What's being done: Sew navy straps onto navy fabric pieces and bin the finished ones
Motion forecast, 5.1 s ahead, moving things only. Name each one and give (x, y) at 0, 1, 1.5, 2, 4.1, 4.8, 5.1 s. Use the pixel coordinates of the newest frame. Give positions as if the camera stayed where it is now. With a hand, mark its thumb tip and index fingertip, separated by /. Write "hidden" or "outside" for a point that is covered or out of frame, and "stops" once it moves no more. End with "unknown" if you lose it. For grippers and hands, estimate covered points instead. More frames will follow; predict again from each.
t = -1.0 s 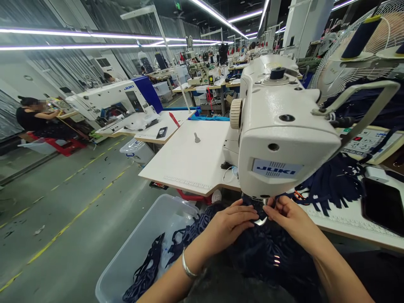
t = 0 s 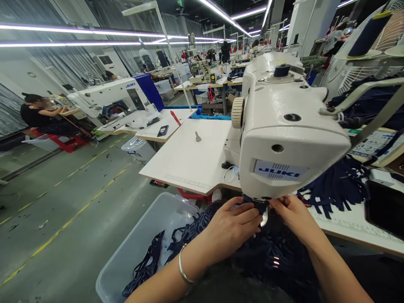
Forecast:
navy patterned garment with straps: (270, 252) (276, 255) (272, 256) (271, 255) (188, 236) stops
navy patterned garment with straps: hidden hidden hidden hidden (253, 215) (282, 239) (270, 245)
left hand: (260, 228)/(264, 219) (259, 223)/(261, 211) (267, 232)/(258, 211) (265, 234)/(258, 213) (157, 176)/(159, 176) (282, 276)/(272, 262) (283, 283)/(269, 273)
right hand: (266, 196)/(267, 205) (259, 189)/(252, 192) (261, 195)/(258, 193) (261, 195)/(257, 192) unknown

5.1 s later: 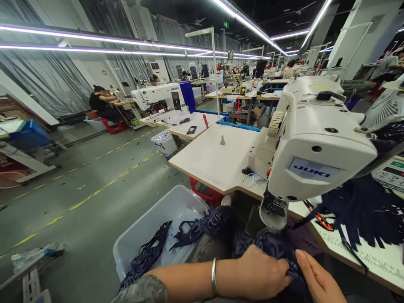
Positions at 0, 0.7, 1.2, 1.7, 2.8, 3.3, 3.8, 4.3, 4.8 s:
navy patterned garment with straps: (281, 257) (272, 251) (279, 257) (283, 257) (296, 248) (288, 252) (277, 242) (278, 257) (278, 258)
left hand: (292, 286)/(279, 274) (266, 217)/(267, 209) (274, 224)/(280, 214) (277, 224)/(281, 213) (304, 268)/(284, 215) (253, 221)/(260, 209) (231, 205)/(244, 195) (262, 223)/(275, 218) (259, 219)/(274, 216)
right hand: (293, 255)/(290, 264) (278, 215)/(283, 216) (287, 210)/(291, 214) (286, 209)/(293, 214) unknown

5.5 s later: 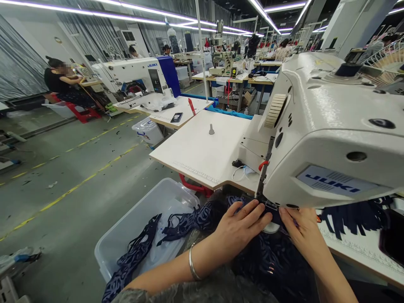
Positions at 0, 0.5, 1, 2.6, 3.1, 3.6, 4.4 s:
navy patterned garment with straps: (270, 257) (270, 256) (269, 255) (262, 259) (263, 253) (265, 261) (265, 271)
left hand: (256, 225)/(270, 217) (257, 225)/(270, 216) (256, 223)/(268, 215) (222, 223)/(210, 231) (163, 199)/(166, 197) (246, 210)/(243, 213) (267, 241)/(268, 236)
right hand: (281, 212)/(275, 209) (281, 211)/(278, 211) (280, 211)/(279, 216) unknown

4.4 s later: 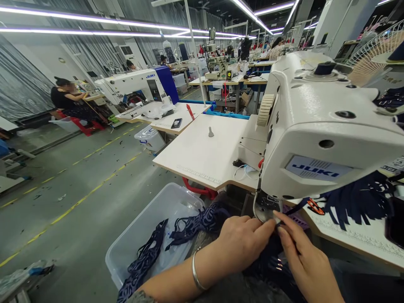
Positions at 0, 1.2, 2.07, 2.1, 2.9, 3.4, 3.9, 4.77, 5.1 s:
navy patterned garment with straps: (268, 261) (268, 263) (271, 256) (271, 256) (274, 257) (274, 259) (279, 260) (273, 248) (277, 252)
left hand: (268, 233)/(269, 228) (268, 243)/(266, 241) (268, 247)/(263, 251) (269, 247)/(264, 250) (272, 251)/(268, 253) (275, 249)/(275, 239) (279, 239)/(274, 233) (267, 230)/(277, 220) (277, 228)/(275, 209)
right hand: (280, 232)/(272, 214) (275, 235)/(269, 233) (274, 242)/(274, 238) (274, 243)/(275, 238) (276, 248)/(282, 255) (280, 250)/(284, 256) (281, 227)/(280, 223) (281, 202)/(281, 203) (278, 194)/(273, 192)

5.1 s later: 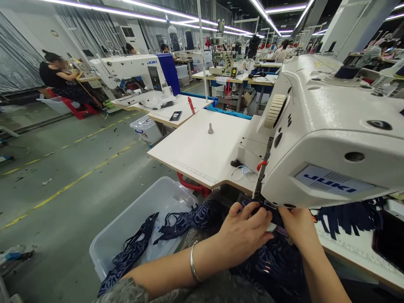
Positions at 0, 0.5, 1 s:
right hand: (275, 200)/(270, 197) (274, 196)/(272, 186) (274, 194)/(271, 185)

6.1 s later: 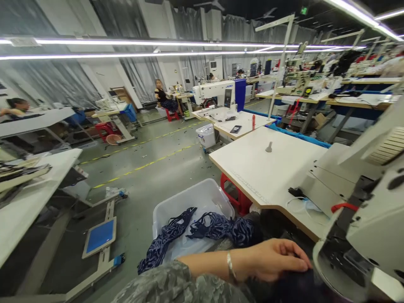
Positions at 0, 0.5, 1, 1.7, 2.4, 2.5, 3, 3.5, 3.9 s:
navy patterned garment with straps: (294, 286) outside outside outside outside outside outside outside outside
left hand: (313, 272)/(313, 268) outside (326, 277)/(348, 274) (330, 282)/(347, 268) (328, 281)/(347, 268) (328, 280)/(346, 268) (333, 283)/(337, 260) (337, 291)/(344, 268) (280, 214)/(283, 216)

